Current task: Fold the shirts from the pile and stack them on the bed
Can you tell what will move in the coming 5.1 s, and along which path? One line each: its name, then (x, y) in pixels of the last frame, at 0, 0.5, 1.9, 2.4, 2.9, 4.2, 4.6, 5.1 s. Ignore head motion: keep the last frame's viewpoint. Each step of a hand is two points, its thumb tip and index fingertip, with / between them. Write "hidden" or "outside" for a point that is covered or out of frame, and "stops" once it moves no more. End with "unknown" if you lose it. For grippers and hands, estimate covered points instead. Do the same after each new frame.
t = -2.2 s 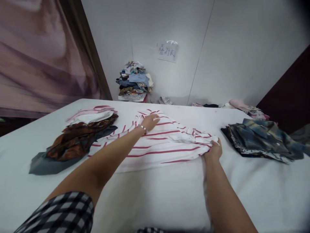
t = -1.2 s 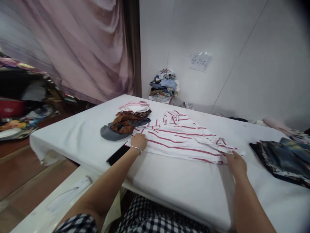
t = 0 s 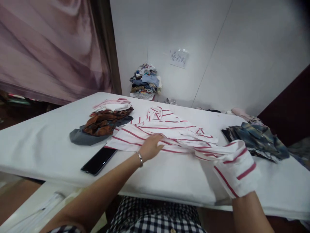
white shirt with red stripes: (168, 133) (165, 136) (166, 131) (184, 61) (171, 131) (167, 127) (162, 125) (165, 126)
left hand: (164, 146)/(166, 140) (144, 143)/(154, 134) (139, 136)/(142, 138) (136, 35)/(129, 34) (135, 144)/(140, 140) (138, 138)/(137, 141) unknown

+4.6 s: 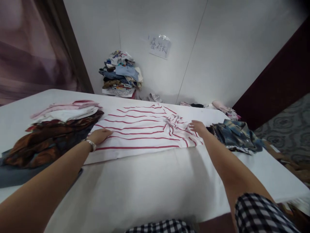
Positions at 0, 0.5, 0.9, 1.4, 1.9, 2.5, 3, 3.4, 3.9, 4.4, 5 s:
white shirt with red stripes: (143, 131) (146, 131) (151, 142) (153, 141) (151, 141) (152, 138) (164, 143) (157, 142) (154, 144) (155, 141) (153, 141)
right hand: (190, 121)/(190, 120) (200, 136)/(199, 139) (208, 147)/(209, 151) (206, 147)/(208, 152) (205, 148)/(203, 146) (196, 152)/(192, 151) (196, 151)/(192, 149) (197, 150)/(195, 143) (199, 147)/(197, 145) (203, 158)/(198, 154) (204, 163)/(197, 158)

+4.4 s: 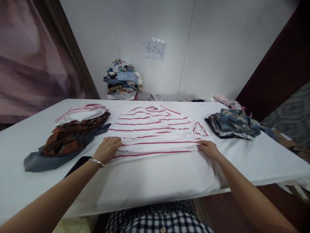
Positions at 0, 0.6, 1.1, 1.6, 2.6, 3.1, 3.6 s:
white shirt with red stripes: (155, 133) (153, 133) (154, 136) (156, 139) (153, 139) (154, 144) (150, 141)
left hand: (116, 148)/(122, 149) (120, 157)/(123, 155) (118, 160)/(121, 164) (132, 146)/(132, 139) (133, 147)/(133, 139) (128, 129)/(134, 121) (125, 121)/(128, 121)
right hand: (201, 146)/(197, 143) (202, 149)/(196, 146) (209, 148)/(203, 146) (181, 128)/(178, 127) unknown

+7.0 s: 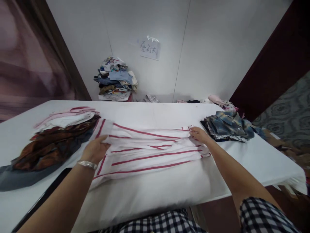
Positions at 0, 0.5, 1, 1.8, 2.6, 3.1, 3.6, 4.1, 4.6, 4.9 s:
white shirt with red stripes: (150, 149) (150, 150) (150, 150) (161, 151) (165, 151) (172, 149) (166, 148) (148, 155) (147, 156) (152, 154)
left hand: (109, 139)/(108, 135) (110, 141)/(109, 138) (110, 141)/(104, 136) (103, 144)/(99, 148) (109, 144)/(106, 143) (147, 131)/(147, 131) unknown
right hand: (190, 133)/(190, 133) (186, 125)/(188, 129) (182, 127)/(181, 124) (174, 144)/(172, 138) (173, 143)/(172, 138) (173, 142)/(172, 138) (173, 141)/(172, 137) (182, 134)/(183, 130) (169, 136)/(168, 130) (115, 154)/(115, 138)

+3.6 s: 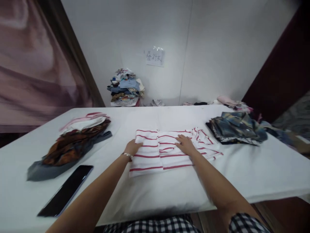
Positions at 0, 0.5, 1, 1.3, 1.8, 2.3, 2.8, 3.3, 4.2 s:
white shirt with red stripes: (170, 150) (151, 156) (150, 157) (154, 155) (154, 156) (160, 154) (161, 154) (161, 153) (163, 155)
right hand: (176, 143)/(175, 139) (185, 135)/(186, 132) (172, 138)/(171, 132) (118, 152)/(120, 138) (121, 154)/(129, 147) (160, 152)/(157, 151) (157, 157)/(166, 144) unknown

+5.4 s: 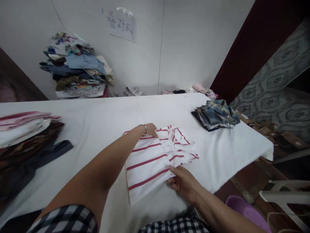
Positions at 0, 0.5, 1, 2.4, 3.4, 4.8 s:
white shirt with red stripes: (156, 159) (151, 117) (141, 168) (141, 169) (166, 155) hidden
left hand: (158, 138)/(157, 132) (133, 108)/(130, 104) unknown
right hand: (168, 167)/(170, 169) (175, 132)/(172, 125) (173, 178)/(166, 170) (151, 196)/(146, 201) (183, 154)/(181, 148) unknown

